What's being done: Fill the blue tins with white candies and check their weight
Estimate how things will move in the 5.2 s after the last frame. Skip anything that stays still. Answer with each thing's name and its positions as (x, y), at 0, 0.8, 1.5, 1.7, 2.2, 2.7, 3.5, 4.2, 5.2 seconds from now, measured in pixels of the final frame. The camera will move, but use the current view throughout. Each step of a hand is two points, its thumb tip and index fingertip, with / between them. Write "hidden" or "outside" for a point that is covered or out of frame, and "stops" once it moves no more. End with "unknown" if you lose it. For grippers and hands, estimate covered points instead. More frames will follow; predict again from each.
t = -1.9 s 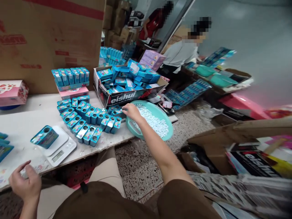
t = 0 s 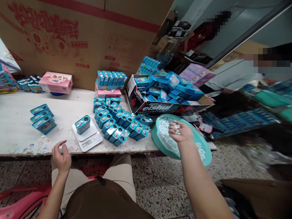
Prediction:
right hand: (174, 118)/(177, 125) (88, 99)/(89, 106) (85, 101)/(87, 108) (87, 99)/(89, 107) (92, 97)/(93, 106) (93, 99)/(95, 105) (83, 113)/(83, 117) (80, 111)/(81, 117) (123, 135)/(115, 141)

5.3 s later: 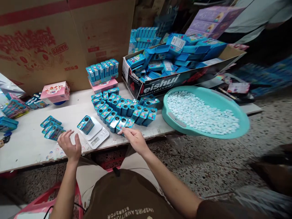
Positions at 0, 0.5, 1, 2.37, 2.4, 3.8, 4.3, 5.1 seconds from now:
blue candy tin: (86, 125) (86, 125) (86, 125) (86, 124) (86, 124) (87, 127) (59, 143) (59, 138)
left hand: (77, 136)/(74, 132) (82, 132)/(79, 129) (85, 124)/(83, 124) (91, 126)/(84, 120) (91, 126)/(83, 120) (90, 128)/(84, 124) (62, 143)/(57, 139) (129, 134)/(122, 125)
right hand: (123, 128)/(118, 135) (132, 126)/(127, 132) (137, 125)/(130, 131) (139, 129)/(133, 133) (139, 130)/(133, 134) unknown

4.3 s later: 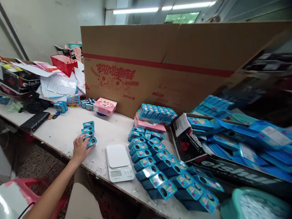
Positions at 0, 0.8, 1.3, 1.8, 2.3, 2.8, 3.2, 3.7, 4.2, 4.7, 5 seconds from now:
blue candy tin: (163, 190) (163, 190) (168, 185) (162, 177) (171, 181) (192, 213) (130, 154) (122, 145) (122, 148) (122, 148) (124, 146)
left hand: (92, 144)/(91, 138) (168, 195)/(163, 178) (166, 191)/(174, 188) (153, 173)/(176, 187) (166, 180)/(184, 188) (193, 210)/(196, 211) (135, 162)/(134, 151) (126, 151)/(124, 139) (99, 155)/(97, 154) (107, 154)/(104, 150) (126, 151)/(121, 143)

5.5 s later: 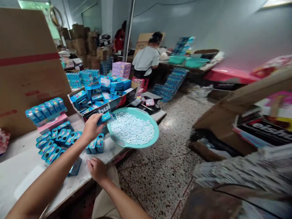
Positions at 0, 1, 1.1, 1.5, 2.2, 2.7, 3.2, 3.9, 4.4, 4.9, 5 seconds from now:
blue candy tin: (105, 118) (115, 115) (116, 117) (70, 154) (29, 187) (31, 188) (31, 188) (26, 190) (48, 140) outside outside
left hand: (105, 123)/(103, 115) (117, 119)/(114, 112) (116, 120)/(112, 115) (69, 161)/(63, 157) (28, 195)/(21, 193) outside outside (28, 193)/(6, 188) (46, 150)/(35, 140) outside outside
right hand: (88, 161)/(90, 168) (89, 162)/(90, 168) (89, 162)/(91, 168) (91, 166)/(93, 175) (89, 169)/(94, 177) (90, 169)/(94, 176) (90, 169)/(94, 176) (90, 169)/(93, 177) (88, 163)/(91, 171) (88, 169)/(92, 176) (88, 169)/(92, 176)

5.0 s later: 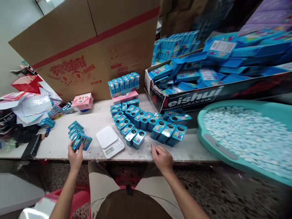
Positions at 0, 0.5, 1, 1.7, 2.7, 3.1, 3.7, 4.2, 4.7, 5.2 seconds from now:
blue candy tin: (139, 139) (139, 139) (139, 139) (131, 150) (102, 133) (102, 133) (102, 133) (188, 87) (256, 97) (249, 92)
left hand: (83, 144)/(75, 140) (86, 143)/(77, 138) (140, 145)/(137, 134) (129, 156)/(128, 153) (98, 142)/(90, 136) (93, 150)/(94, 155) (103, 140)/(93, 135) (189, 103)/(181, 91) (245, 103)/(256, 93) (252, 102)/(244, 90)
right hand: (152, 146)/(154, 155) (150, 144)/(152, 152) (152, 143)/(152, 151) (152, 146)/(153, 155) (153, 147)/(157, 157) (153, 148)/(156, 158) (152, 147)/(154, 156) (149, 141)/(151, 147) stops

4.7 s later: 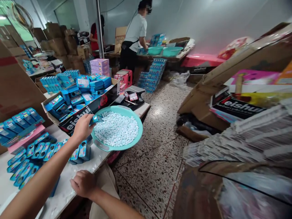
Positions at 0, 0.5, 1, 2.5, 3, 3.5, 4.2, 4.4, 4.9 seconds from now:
blue candy tin: (95, 120) (89, 120) (5, 208) outside outside outside (92, 120) (95, 120) (40, 161)
left hand: (95, 124)/(96, 117) (92, 125)/(89, 119) (11, 212)/(5, 210) outside outside outside (92, 124)/(91, 117) (94, 124)/(91, 117) (39, 167)/(31, 163)
right hand: (71, 183)/(75, 184) (72, 183)/(76, 186) (74, 187)/(79, 195) (76, 188)/(82, 195) (75, 188)/(81, 195) (72, 188)/(77, 194) (69, 183)/(76, 184) (70, 183)/(76, 184) (74, 185)/(78, 191)

